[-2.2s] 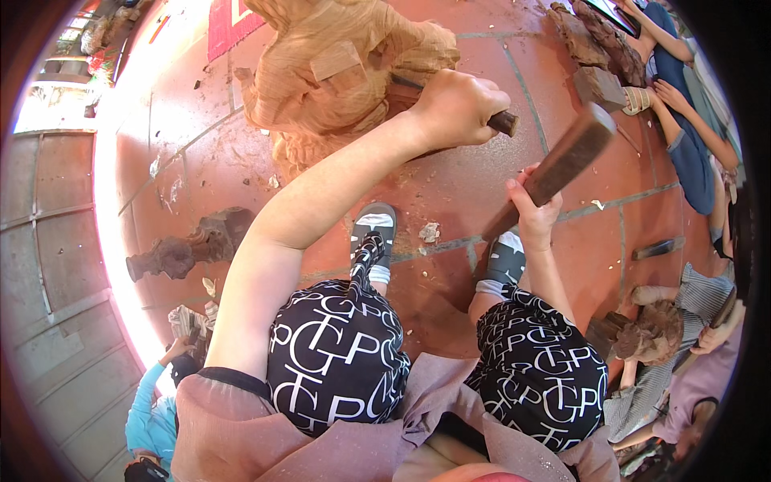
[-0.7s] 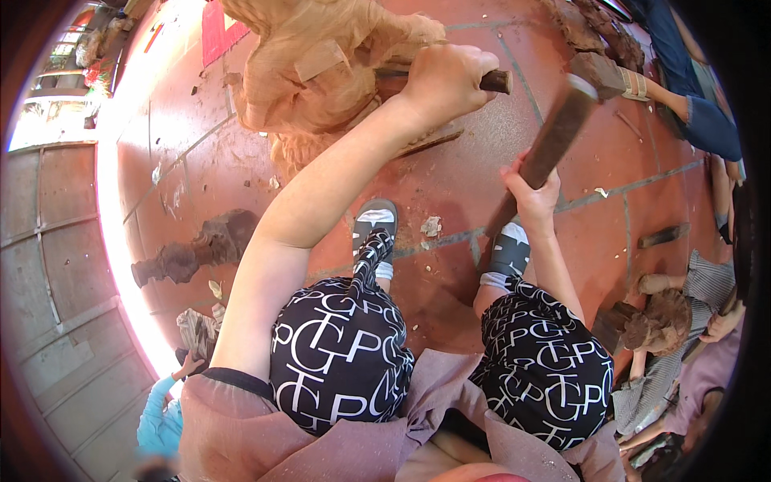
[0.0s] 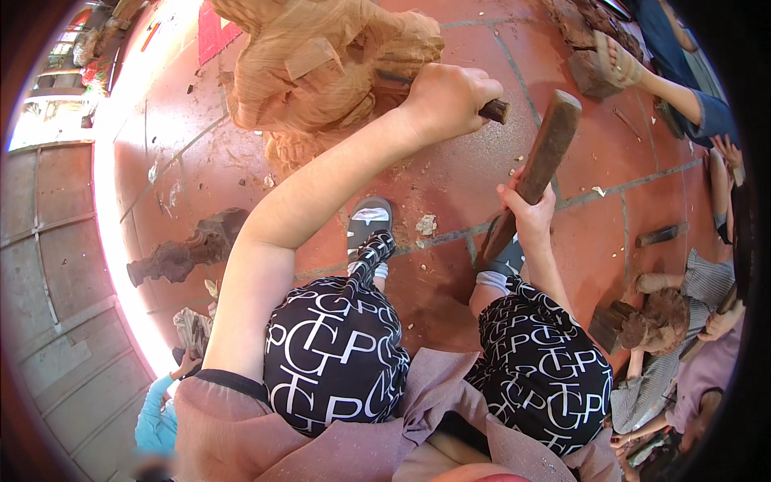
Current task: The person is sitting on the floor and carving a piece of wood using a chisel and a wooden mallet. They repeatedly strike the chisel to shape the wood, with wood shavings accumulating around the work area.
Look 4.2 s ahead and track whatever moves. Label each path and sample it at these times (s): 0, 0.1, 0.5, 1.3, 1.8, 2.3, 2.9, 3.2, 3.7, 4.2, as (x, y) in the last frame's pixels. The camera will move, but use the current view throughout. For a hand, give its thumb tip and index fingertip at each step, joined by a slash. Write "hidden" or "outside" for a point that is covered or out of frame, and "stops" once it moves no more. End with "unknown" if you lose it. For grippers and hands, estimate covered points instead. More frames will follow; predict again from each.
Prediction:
chisel with dark wooden handle: (442, 93) (441, 94) (439, 98) (438, 84) (448, 110) (438, 94) (437, 85) (437, 90) (438, 98) (435, 92)
long flat wooden mallet: (530, 183) (535, 184) (518, 186) (508, 175) (522, 179) (509, 177) (512, 169) (509, 172) (539, 178) (502, 178)
left hand: (480, 111)/(484, 100) (479, 114)/(482, 101) (478, 117)/(480, 104) (477, 101)/(476, 86) (484, 134)/(486, 121) (473, 112)/(479, 100) (480, 96)/(482, 86) (478, 104)/(480, 91) (472, 120)/(480, 107) (472, 109)/(476, 97)
right hand: (500, 188)/(516, 177) (501, 187)/(518, 176) (486, 185)/(502, 173) (480, 178)/(493, 172) (491, 179)/(506, 171) (486, 178)/(499, 171) (489, 165)/(506, 156) (486, 180)/(502, 167) (507, 178)/(524, 166) (476, 181)/(495, 171)

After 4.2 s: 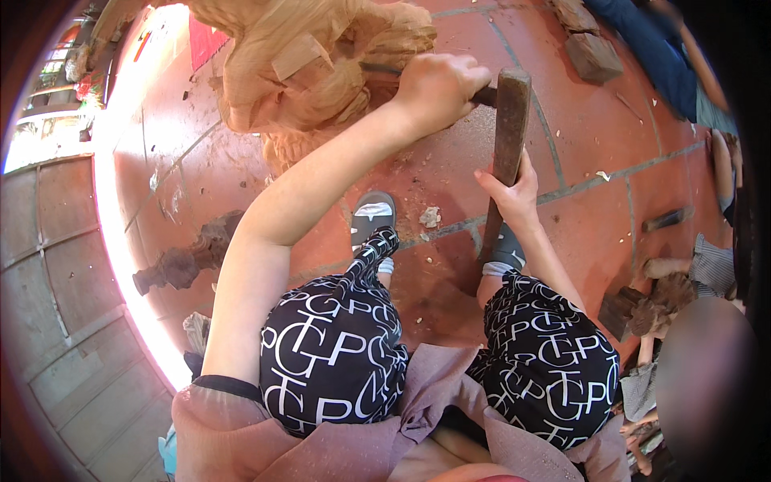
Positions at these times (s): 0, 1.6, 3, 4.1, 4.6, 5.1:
chisel with dark wooden handle: (431, 82) (444, 113) (437, 96) (396, 158) (356, 139) (364, 133)
long flat wooden mallet: (505, 166) (511, 170) (532, 167) (506, 195) (507, 204) (506, 203)
left hand: (470, 97)/(474, 84) (478, 125)/(481, 116) (488, 143)/(456, 104) (441, 166)/(425, 115) (406, 132)/(354, 74) (403, 120)/(349, 64)
right hand: (479, 170)/(497, 159) (481, 176)/(497, 160) (490, 170)/(509, 154) (497, 175)/(506, 171) (502, 185)/(507, 184) (502, 185)/(507, 182)

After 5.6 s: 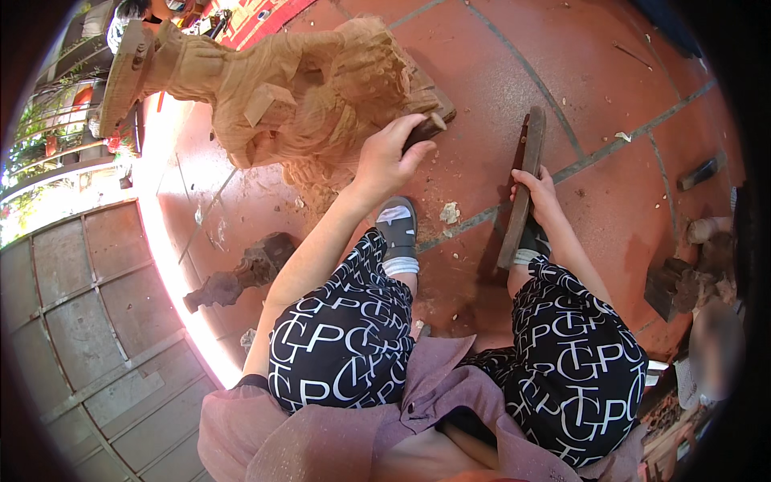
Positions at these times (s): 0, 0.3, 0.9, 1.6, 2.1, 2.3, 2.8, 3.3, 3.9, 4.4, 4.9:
chisel with dark wooden handle: (396, 145) (421, 120) (404, 98) (402, 81) (405, 74) (412, 88) (409, 92) (407, 85) (406, 92) (405, 80) (421, 101)
long flat wooden mallet: (524, 188) (537, 187) (557, 147) (524, 134) (516, 141) (521, 148) (535, 145) (502, 150) (531, 141) (518, 143) (524, 151)
left hand: (431, 147)/(425, 121) (470, 156)/(471, 121) (460, 129)/(441, 98) (465, 96)/(441, 74) (465, 81)/(444, 66) (470, 99)/(457, 79) (465, 112)/(457, 85) (462, 100)/(453, 75) (456, 113)/(452, 84) (457, 89)/(451, 66) (480, 122)/(473, 91)
right hand: (515, 170)/(523, 167) (525, 167)/(530, 167) (525, 145)/(539, 140) (487, 147)/(493, 129) (484, 152)/(495, 141) (494, 154)/(504, 144) (501, 154)/(512, 144) (483, 158)/(495, 150) (489, 152)/(502, 138) (483, 158)/(494, 136) (497, 156)/(510, 144)

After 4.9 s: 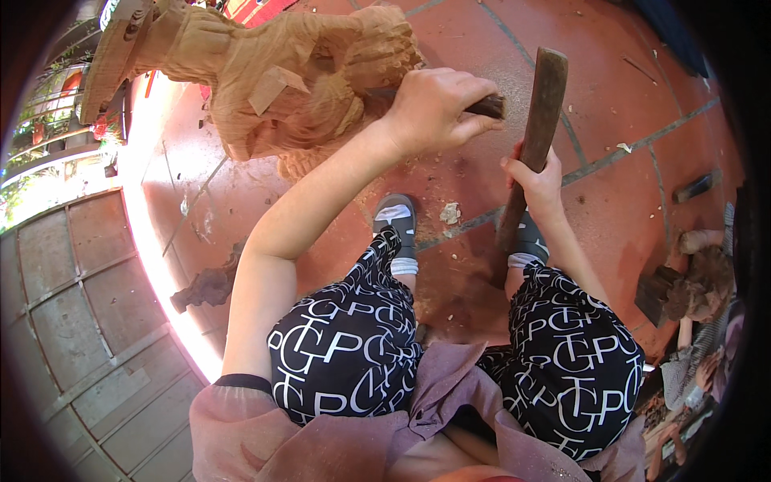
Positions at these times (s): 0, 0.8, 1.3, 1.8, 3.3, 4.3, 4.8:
chisel with dark wooden handle: (435, 100) (419, 82) (386, 157) (360, 161) (418, 98) (416, 70) (438, 102)
long flat wooden mallet: (531, 157) (518, 159) (523, 184) (517, 194) (535, 158) (532, 136) (535, 148)
left hand: (494, 126)/(490, 94) (476, 102)/(463, 77) (429, 157)/(384, 90) (401, 148)/(352, 97) (477, 147)/(457, 115) (479, 85)/(458, 62) (498, 118)/(485, 91)
right hand: (504, 161)/(517, 149) (488, 172)/(499, 159) (512, 166)/(520, 163) (510, 178)/(515, 178) (513, 168)/(524, 154) (490, 157)/(502, 142) (504, 158)/(515, 144)

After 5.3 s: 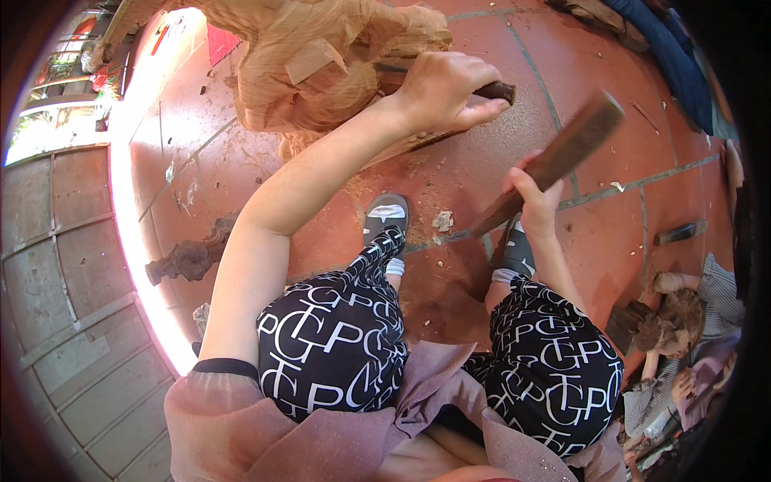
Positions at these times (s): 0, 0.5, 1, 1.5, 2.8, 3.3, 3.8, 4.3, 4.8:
chisel with dark wooden handle: (446, 81) (453, 114) (448, 97) (448, 90) (447, 99) (452, 111) (455, 117) (377, 148) (377, 151)
long flat wooden mallet: (543, 170) (524, 175) (547, 172) (524, 172) (512, 179) (530, 178) (521, 187) (519, 214) (517, 211)
left hand: (498, 105)/(492, 82) (503, 140)/(500, 120) (493, 128)/(497, 103) (495, 117)/(497, 94) (488, 127)/(488, 107) (495, 136)/(494, 114) (496, 139)/(496, 116) (415, 139)/(380, 81) (412, 139)/(393, 93)
right hand: (510, 172)/(519, 162) (498, 183)/(508, 171) (514, 176)/(527, 166) (498, 179)/(511, 168) (492, 188)/(503, 177) (497, 187)/(509, 178) (496, 189)/(507, 180) (517, 197)/(521, 196) (519, 200)/(518, 194)

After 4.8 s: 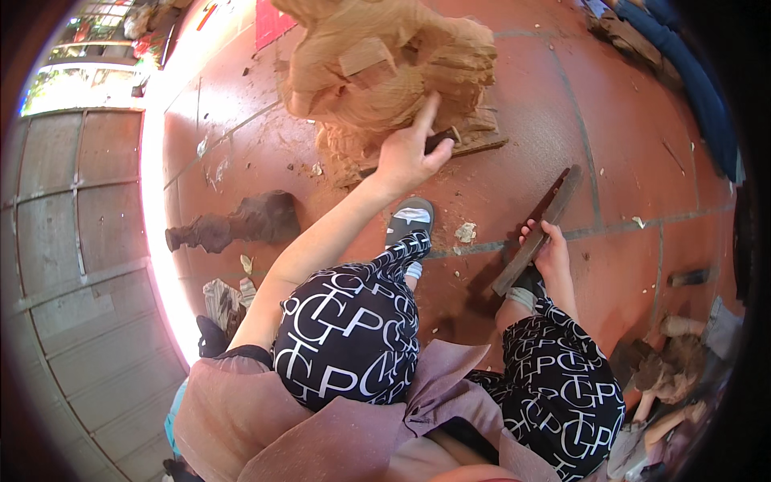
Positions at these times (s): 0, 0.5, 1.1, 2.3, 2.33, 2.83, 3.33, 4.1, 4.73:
chisel with dark wooden handle: (412, 153) (454, 199) (479, 198) (486, 204) (487, 204) (488, 209) (501, 205) (498, 209) (489, 209)
long flat wooden mallet: (538, 233) (504, 201) stops
left hand: (448, 146)/(435, 100) (468, 217)/(500, 188) (381, 160)/(362, 115) (391, 130)/(338, 84) (391, 132)/(339, 85) (390, 126)/(345, 79) (426, 220)/(434, 198) (443, 224)/(451, 201) (501, 221)/(506, 202)
right hand: (542, 222)/(542, 216) (514, 211)/(514, 194) (490, 215)/(483, 209) (501, 222)/(491, 218) (502, 222)/(492, 218) (503, 226)/(493, 222) (509, 212)/(500, 214) (509, 216)/(503, 220) (500, 207)/(514, 204)

